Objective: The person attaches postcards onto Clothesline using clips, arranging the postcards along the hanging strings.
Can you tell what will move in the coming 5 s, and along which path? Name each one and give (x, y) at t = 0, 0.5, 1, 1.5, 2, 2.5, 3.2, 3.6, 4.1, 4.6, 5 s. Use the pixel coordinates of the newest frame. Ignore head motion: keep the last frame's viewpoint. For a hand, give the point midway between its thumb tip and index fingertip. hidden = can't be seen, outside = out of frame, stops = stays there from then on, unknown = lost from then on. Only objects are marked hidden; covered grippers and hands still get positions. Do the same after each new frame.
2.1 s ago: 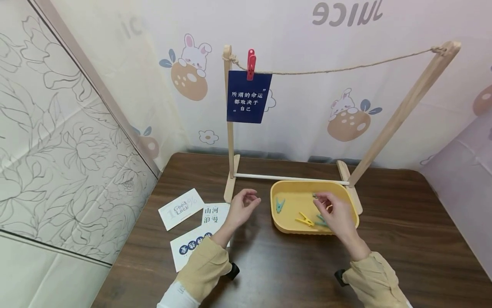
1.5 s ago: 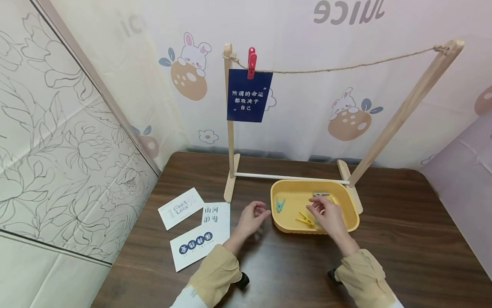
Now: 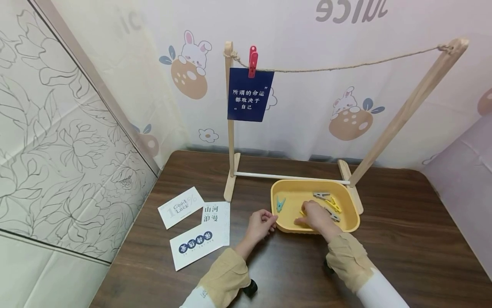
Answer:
yellow clothespin: (303, 212) hidden hidden hidden (304, 211) (309, 215) (310, 216) stops
left hand: (283, 219) (283, 219) (283, 219) (283, 220) (277, 221) (266, 223) (245, 227) (229, 231) (213, 232) (207, 237) (205, 239)
right hand: (307, 218) (306, 219) (306, 219) (307, 219) (308, 217) (315, 216) (318, 214) (320, 215) stops

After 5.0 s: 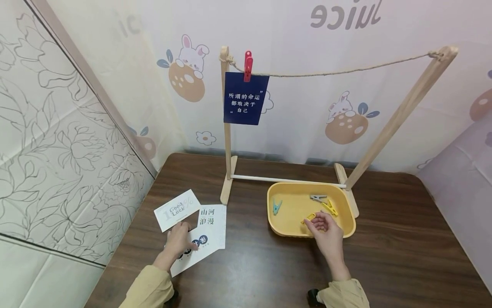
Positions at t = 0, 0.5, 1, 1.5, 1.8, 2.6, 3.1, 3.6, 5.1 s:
white postcard with blue circles: (191, 246) (190, 247) (190, 245) (190, 248) (193, 244) (219, 231) (239, 221) (254, 205) (278, 156)
yellow clothespin: (309, 218) (310, 218) (310, 217) (309, 217) (309, 216) (310, 203) (312, 191) (313, 173) (310, 115)
left hand: (201, 242) (198, 241) (195, 234) (197, 237) (199, 235) (219, 224) (236, 216) (250, 200) (273, 152)
right hand: (318, 220) (319, 220) (319, 219) (319, 219) (318, 219) (320, 206) (324, 193) (326, 174) (321, 111)

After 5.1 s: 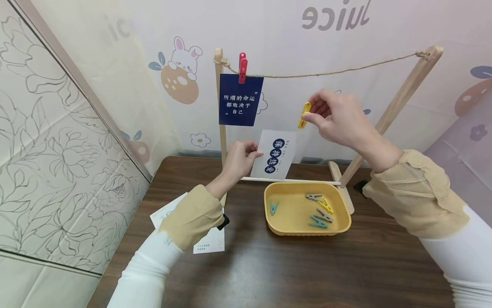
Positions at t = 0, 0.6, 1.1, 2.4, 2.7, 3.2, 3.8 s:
white postcard with blue circles: (274, 156) (281, 134) (282, 119) (283, 106) stops
yellow clothespin: (304, 115) (304, 89) (304, 78) (293, 66) (291, 66) (290, 67) (288, 68)
left hand: (269, 152) (274, 131) (273, 117) (274, 105) stops
right hand: (315, 111) (315, 85) (314, 73) (304, 55) (303, 55) (302, 55) (298, 56)

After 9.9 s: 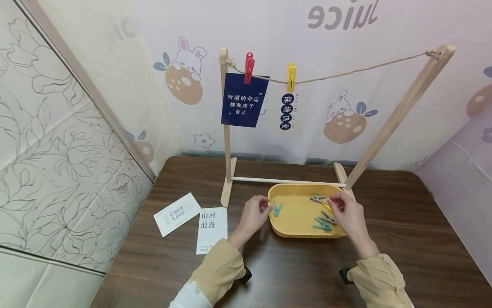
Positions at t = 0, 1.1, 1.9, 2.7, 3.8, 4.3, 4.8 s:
gray clothespin: (327, 218) (327, 218) (326, 213) hidden hidden (327, 208) (325, 211)
left hand: (278, 205) (277, 214) (279, 214) (278, 215) (276, 215) (261, 221) (246, 222)
right hand: (338, 201) (333, 213) (332, 216) (330, 218) (333, 218) (334, 215) (331, 212)

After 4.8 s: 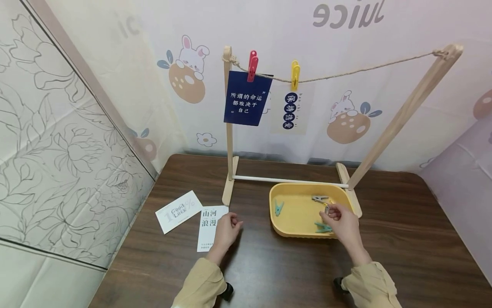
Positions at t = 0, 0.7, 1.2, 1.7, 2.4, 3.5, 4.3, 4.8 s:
gray clothespin: (327, 211) (323, 217) (322, 219) (322, 219) (322, 219) (322, 218) (330, 212) (341, 205)
white postcard with black Chinese characters: (212, 228) (212, 228) (212, 228) (212, 228) (214, 229) (212, 230) (212, 229) (219, 219)
left hand: (247, 221) (228, 221) (220, 226) (218, 229) (216, 231) (206, 233) (206, 233) (212, 223)
right hand: (333, 212) (333, 216) (334, 217) (334, 218) (335, 218) (335, 218) (343, 212) (353, 205)

